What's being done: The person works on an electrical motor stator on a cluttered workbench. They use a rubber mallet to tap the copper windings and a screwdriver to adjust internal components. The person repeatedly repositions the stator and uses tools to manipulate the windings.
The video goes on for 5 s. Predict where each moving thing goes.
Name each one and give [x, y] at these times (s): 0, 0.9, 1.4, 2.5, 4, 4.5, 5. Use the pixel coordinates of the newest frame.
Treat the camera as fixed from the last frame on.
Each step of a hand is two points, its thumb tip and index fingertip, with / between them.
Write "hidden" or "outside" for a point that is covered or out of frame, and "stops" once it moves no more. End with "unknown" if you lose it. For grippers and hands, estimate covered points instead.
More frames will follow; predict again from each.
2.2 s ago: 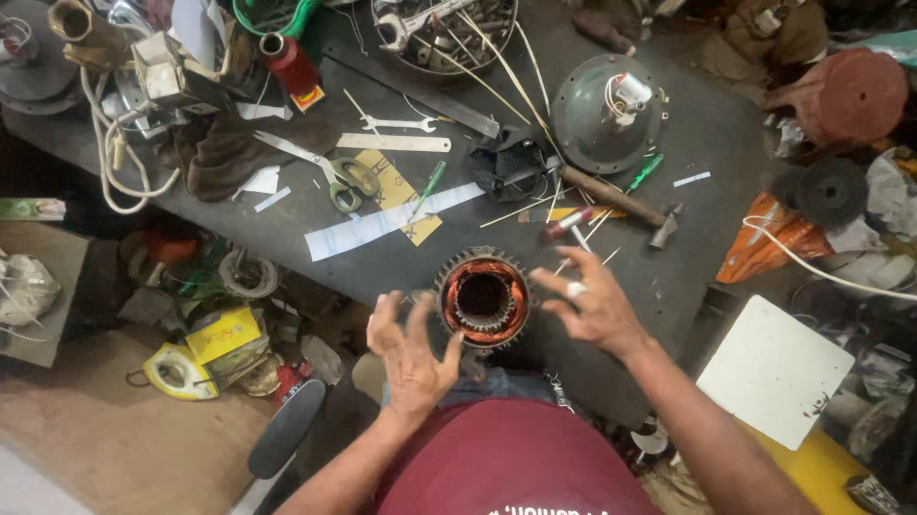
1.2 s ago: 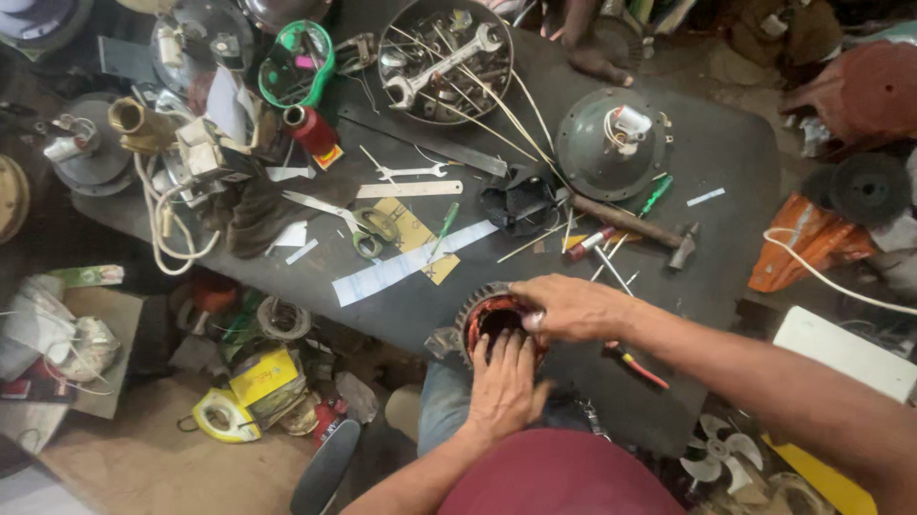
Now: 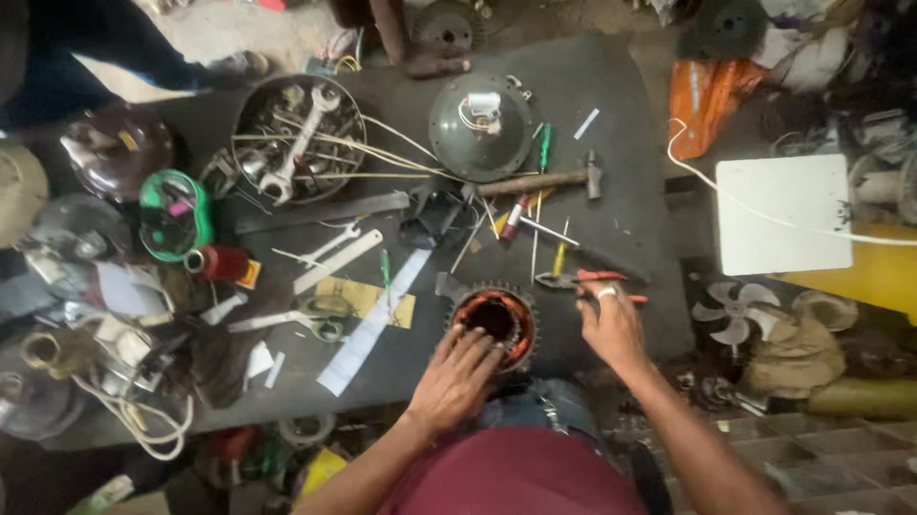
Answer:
motor stator with copper windings: [491, 323] [476, 334] [477, 332] [475, 330] [466, 319] [492, 316] [462, 319]
red-headed mallet with steel shaft and black grip: [563, 239] [540, 312] [519, 317] [517, 341] [568, 233] stops
left hand: [488, 379]/[502, 345] [511, 389]/[507, 357] [512, 381]/[511, 355] [501, 381]/[508, 356] [474, 374]/[483, 359] [488, 355]/[426, 373] [472, 337]/[430, 352]
right hand: [581, 301]/[584, 280] [565, 322]/[522, 302] [548, 318]/[496, 319] [531, 344]/[496, 324] [510, 358]/[503, 349] [574, 296]/[568, 267] [472, 300]/[446, 266]

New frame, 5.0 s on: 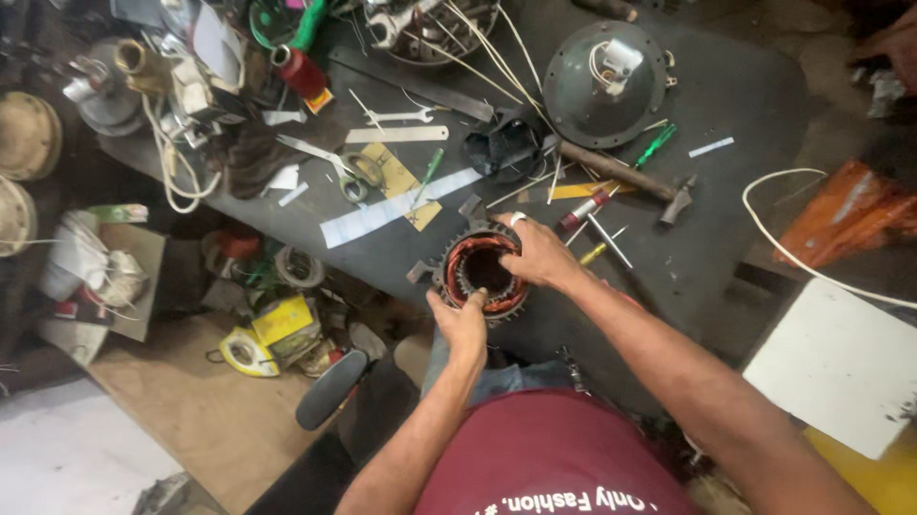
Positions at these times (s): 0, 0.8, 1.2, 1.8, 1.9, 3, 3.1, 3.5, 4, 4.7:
motor stator with copper windings: [483, 270] [495, 254] [469, 264] [461, 265] [460, 261] [475, 254] [472, 256] [470, 258] [469, 259] [481, 263]
red-headed mallet with steel shaft and black grip: [615, 248] [615, 248] [613, 243] [519, 296] [521, 291] [519, 288] [519, 285] [508, 295] [503, 287] [524, 302]
left hand: [482, 292]/[438, 282] [484, 234]/[477, 191] [482, 316]/[464, 290] [446, 302]/[454, 299] [452, 304]/[462, 297] [463, 297]/[462, 281] [464, 298]/[461, 280] [464, 299]/[432, 258] [463, 293]/[435, 257] [460, 301]/[463, 282]
right hand: [503, 259]/[499, 215] [601, 292]/[612, 276] [624, 259]/[618, 230] [539, 315]/[526, 284] [540, 317]/[528, 284] [539, 307]/[518, 272] [539, 307]/[520, 270] [528, 315]/[511, 280] [514, 312]/[503, 275] [543, 318]/[517, 279]

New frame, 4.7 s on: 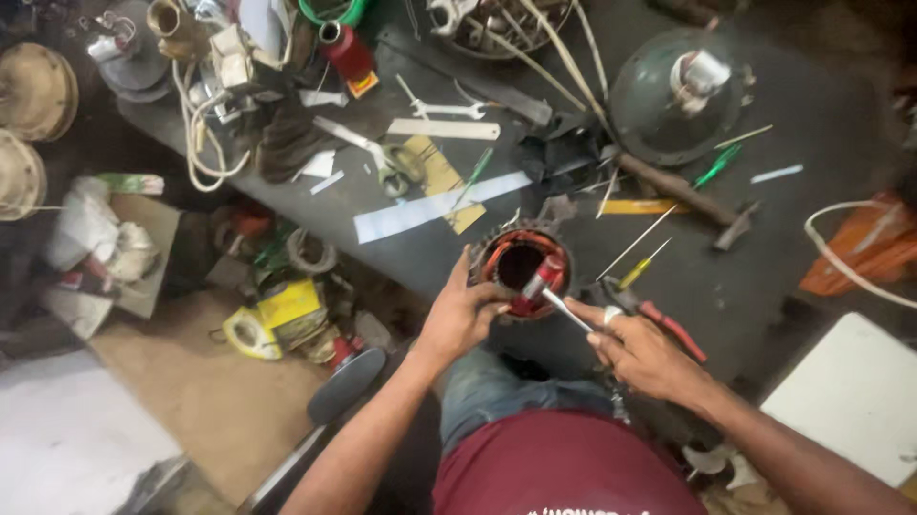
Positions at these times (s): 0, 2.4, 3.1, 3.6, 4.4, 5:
red-headed mallet with steel shaft and black grip: [573, 316] [557, 284] [557, 263] [560, 269] [564, 309] [563, 307]
left hand: [496, 309]/[501, 288] [500, 280]/[496, 277] [514, 337]/[511, 309] [528, 329]/[481, 291] [528, 316]/[464, 273] [526, 310]/[461, 272]
right hand: [590, 333]/[562, 289] [622, 303]/[567, 265] [611, 276]/[544, 246] [615, 290]/[550, 263] [578, 327]/[560, 293] [570, 332]/[559, 294]

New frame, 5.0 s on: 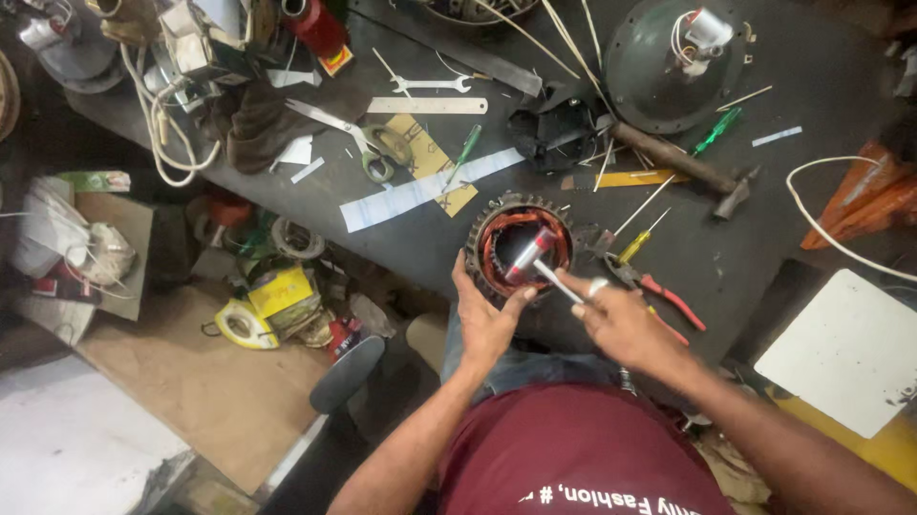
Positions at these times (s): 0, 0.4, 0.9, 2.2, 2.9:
motor stator with copper windings: [519, 249] [519, 266] [525, 264] [532, 271] [529, 278]
red-headed mallet with steel shaft and black grip: [567, 292] [646, 249] [662, 247] stops
left hand: [531, 296]/[461, 257] [515, 318]/[489, 275] [531, 300]/[528, 279] [544, 244]/[573, 237] [543, 250]/[568, 262]
right hand: [576, 318]/[565, 279] [653, 286]/[648, 241] [578, 296]/[544, 262] [549, 274]/[575, 258] [548, 281]/[571, 275]

